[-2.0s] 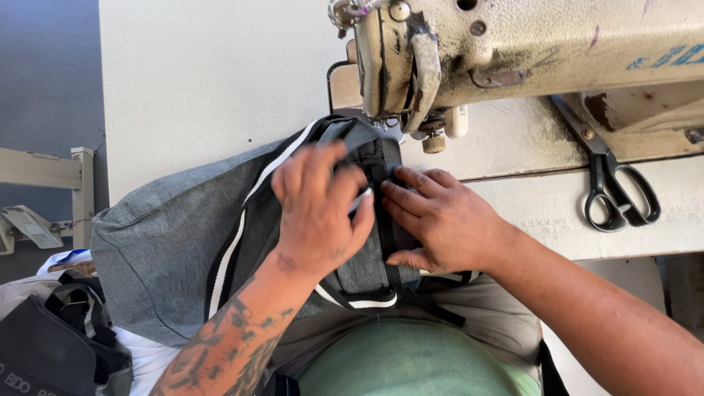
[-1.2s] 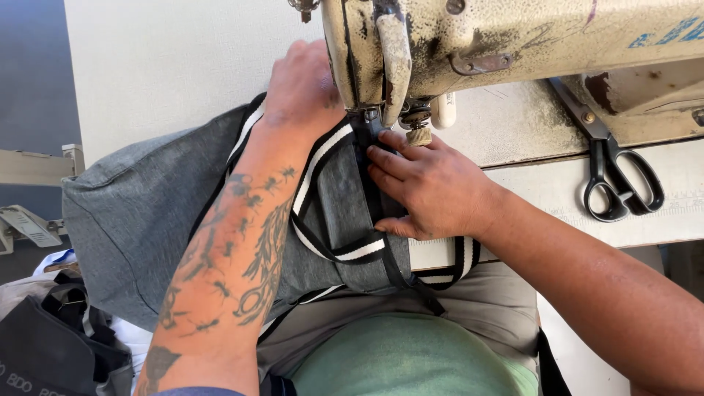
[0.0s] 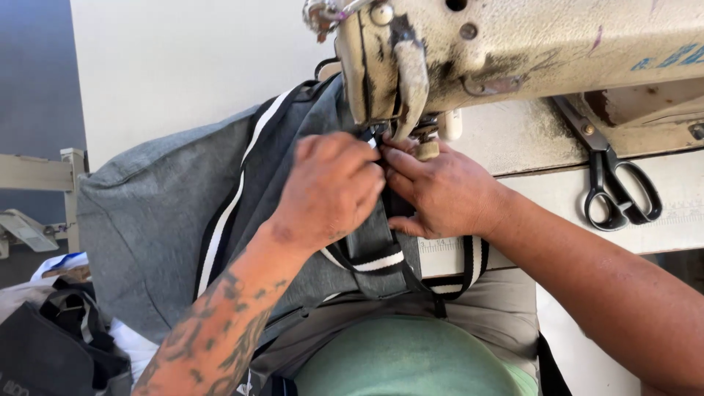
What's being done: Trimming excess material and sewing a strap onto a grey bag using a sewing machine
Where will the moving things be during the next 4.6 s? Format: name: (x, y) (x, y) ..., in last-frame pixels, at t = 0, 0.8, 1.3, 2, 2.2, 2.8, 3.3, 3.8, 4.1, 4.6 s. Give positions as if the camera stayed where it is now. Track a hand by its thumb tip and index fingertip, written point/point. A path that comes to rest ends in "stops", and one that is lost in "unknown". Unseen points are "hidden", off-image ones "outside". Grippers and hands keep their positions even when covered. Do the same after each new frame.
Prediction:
grey bag with striped handles: (248, 209) (247, 211) (244, 206) (241, 201) (243, 201) (242, 198) (246, 191) (244, 206) (259, 216) (253, 213)
left hand: (376, 175)/(358, 168) (372, 208)/(373, 165) (367, 198)/(372, 156) (364, 188)/(369, 153) (360, 185)/(368, 150) (361, 183)/(367, 143) (360, 179)/(367, 142) (362, 188)/(368, 153) (360, 188)/(371, 154) (364, 188)/(371, 160)
right hand: (386, 225)/(388, 177) (384, 233)/(388, 179) (384, 221)/(385, 161) (380, 212)/(379, 147) (389, 210)/(385, 148) (377, 202)/(380, 132) (376, 196)/(386, 135) (396, 203)/(396, 137) (398, 188)/(399, 142) (388, 198)/(383, 140)

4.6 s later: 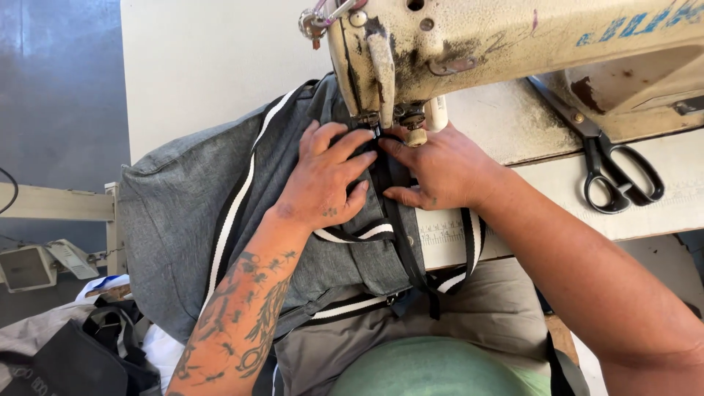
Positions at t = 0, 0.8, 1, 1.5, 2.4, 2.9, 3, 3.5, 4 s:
left hand: (368, 183)/(373, 157) (376, 212)/(370, 169) (375, 214)/(363, 180) (381, 226)/(378, 190) (376, 186)/(381, 151) (375, 185)/(382, 153) (374, 184)/(382, 151) (374, 184)/(382, 146) (375, 192)/(381, 150)
right hand: (390, 190)/(383, 138) (401, 214)/(383, 192) (394, 202)/(387, 195) (393, 191)/(384, 180) (410, 208)/(386, 192) (628, 138)/outside (632, 138)/(703, 93) (637, 139)/(697, 97) (633, 134)/(660, 106)

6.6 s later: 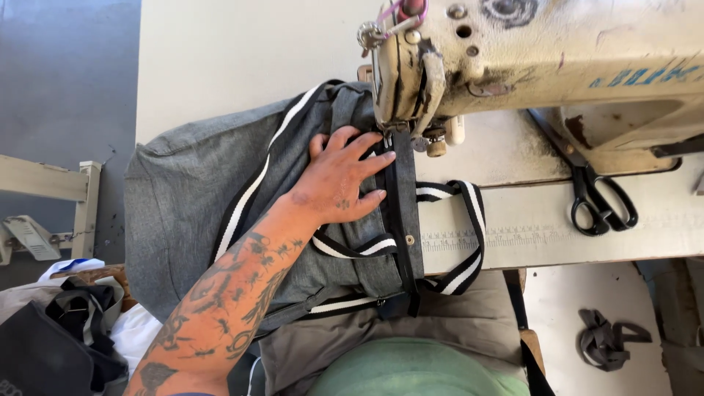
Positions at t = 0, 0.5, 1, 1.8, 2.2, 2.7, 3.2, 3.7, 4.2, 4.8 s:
grey bag with striped handles: (273, 209) (277, 199) (294, 187) (279, 188) (272, 200) (273, 214) (282, 224) (270, 219) (278, 205) (279, 201)
plain black strap: (395, 220) (394, 222) (399, 225) (399, 215) (400, 212) (403, 230) (404, 238) (444, 228) (407, 234) (405, 229)
left hand: (381, 196)/(392, 160) (378, 198)/(392, 162) (387, 190)/(402, 154) (382, 187)/(395, 150) (384, 187)/(392, 151) (382, 210)/(386, 167) (403, 279)/(381, 251) (412, 299)/(396, 240) (408, 309)/(393, 251) (404, 306)/(381, 263)

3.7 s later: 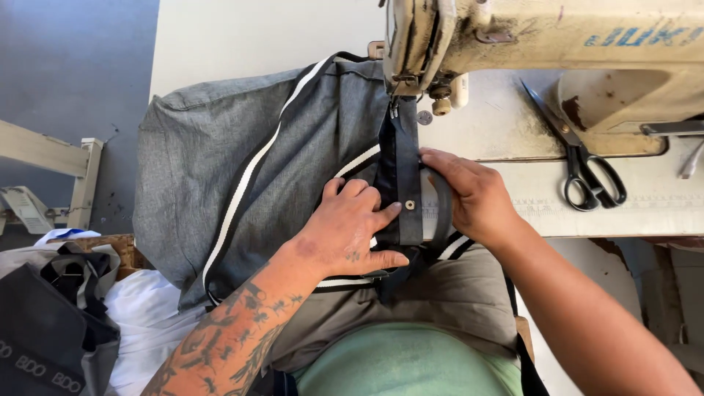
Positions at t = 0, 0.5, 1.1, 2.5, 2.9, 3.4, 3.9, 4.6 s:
grey bag with striped handles: (275, 176) (283, 164) (284, 160) (284, 157) (278, 152) (284, 139) (276, 142) (275, 150)
plain black strap: (440, 192) (404, 199) (403, 193) (399, 187) stops
left hand: (406, 260)/(393, 208) (401, 271)/(390, 220) (398, 267)/(377, 230) (296, 169)/(280, 124) (298, 144)/(279, 100) (246, 98)/(254, 70) (386, 248)/(380, 200) (398, 270)/(391, 211)
right hand: (429, 181)/(414, 166) (413, 203)/(398, 191) (409, 206)/(402, 193) (413, 204)/(398, 188) (416, 183)/(398, 169) (417, 173)/(398, 156) (409, 184)/(400, 169) (410, 185)/(401, 177)

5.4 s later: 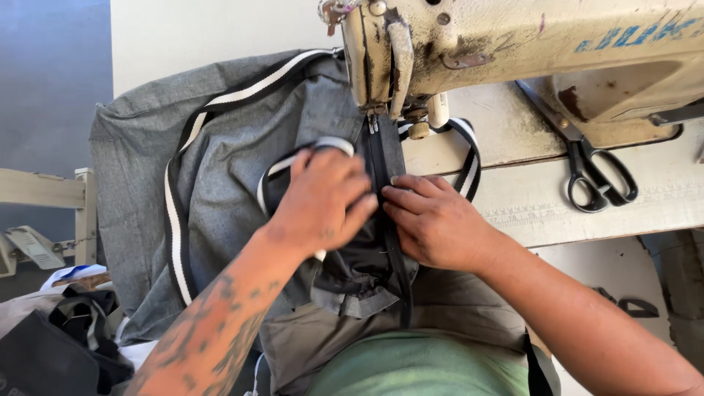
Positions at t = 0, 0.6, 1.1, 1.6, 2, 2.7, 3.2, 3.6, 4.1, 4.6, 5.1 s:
grey bag with striped handles: (244, 187) (255, 172) (254, 144) (249, 123) (250, 187) (239, 183) (245, 176) stops
plain black strap: (387, 215) (387, 207) (384, 180) (381, 167) (381, 206) (375, 159) (419, 156) stops
left hand: (383, 226)/(367, 203) (367, 181)/(367, 136) (362, 145)/(359, 99) (317, 163)/(335, 126) (391, 310)/(354, 287) (374, 217)/(365, 203) (381, 169)/(371, 169) (358, 176)/(347, 182) (370, 192)/(352, 192) (405, 281)/(392, 271) (384, 159)/(373, 160)
right hand: (394, 220)/(390, 209) (395, 212)/(388, 195) (395, 178)/(389, 165) (402, 179)/(384, 160) (401, 269)/(395, 257) (388, 191)/(373, 177) (409, 151)/(411, 189) (415, 146)/(410, 178) (418, 143)/(426, 184) (421, 152)/(410, 170) (428, 150)/(409, 156)

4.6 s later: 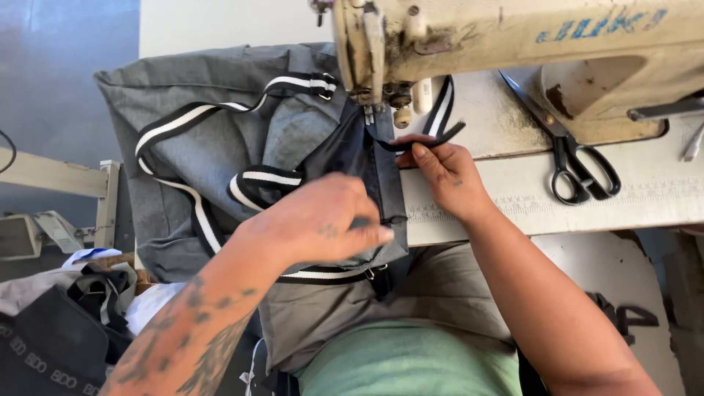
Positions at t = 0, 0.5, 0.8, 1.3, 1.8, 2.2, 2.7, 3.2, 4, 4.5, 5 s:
grey bag with striped handles: (255, 160) (256, 161) (255, 161) (247, 160) (248, 156) (247, 154) (252, 157) (245, 131) (251, 91) (257, 160) (254, 152)
plain black strap: (409, 144) (413, 146) (417, 144) (377, 169) (380, 169) (376, 166) (374, 163) (372, 148) (374, 134) (376, 147) (377, 162)
left hand: (389, 256)/(379, 250) (380, 152)/(370, 153) (377, 222)/(373, 222) (400, 281)/(381, 220) (398, 289)/(383, 220) (396, 290)/(379, 230) (367, 173)/(356, 140) (364, 159)/(357, 106) (347, 130)/(349, 89) (387, 250)/(362, 205) (380, 239)/(363, 191)
right hand: (412, 144)/(403, 161) (419, 143)/(403, 150) (421, 143)/(404, 147) (385, 203)/(377, 191) (401, 186)/(385, 180) (382, 207)/(377, 195) (387, 233)/(379, 202) (386, 202)/(376, 189) (383, 165)/(368, 151) (399, 187)/(380, 172) (405, 216)/(383, 196)

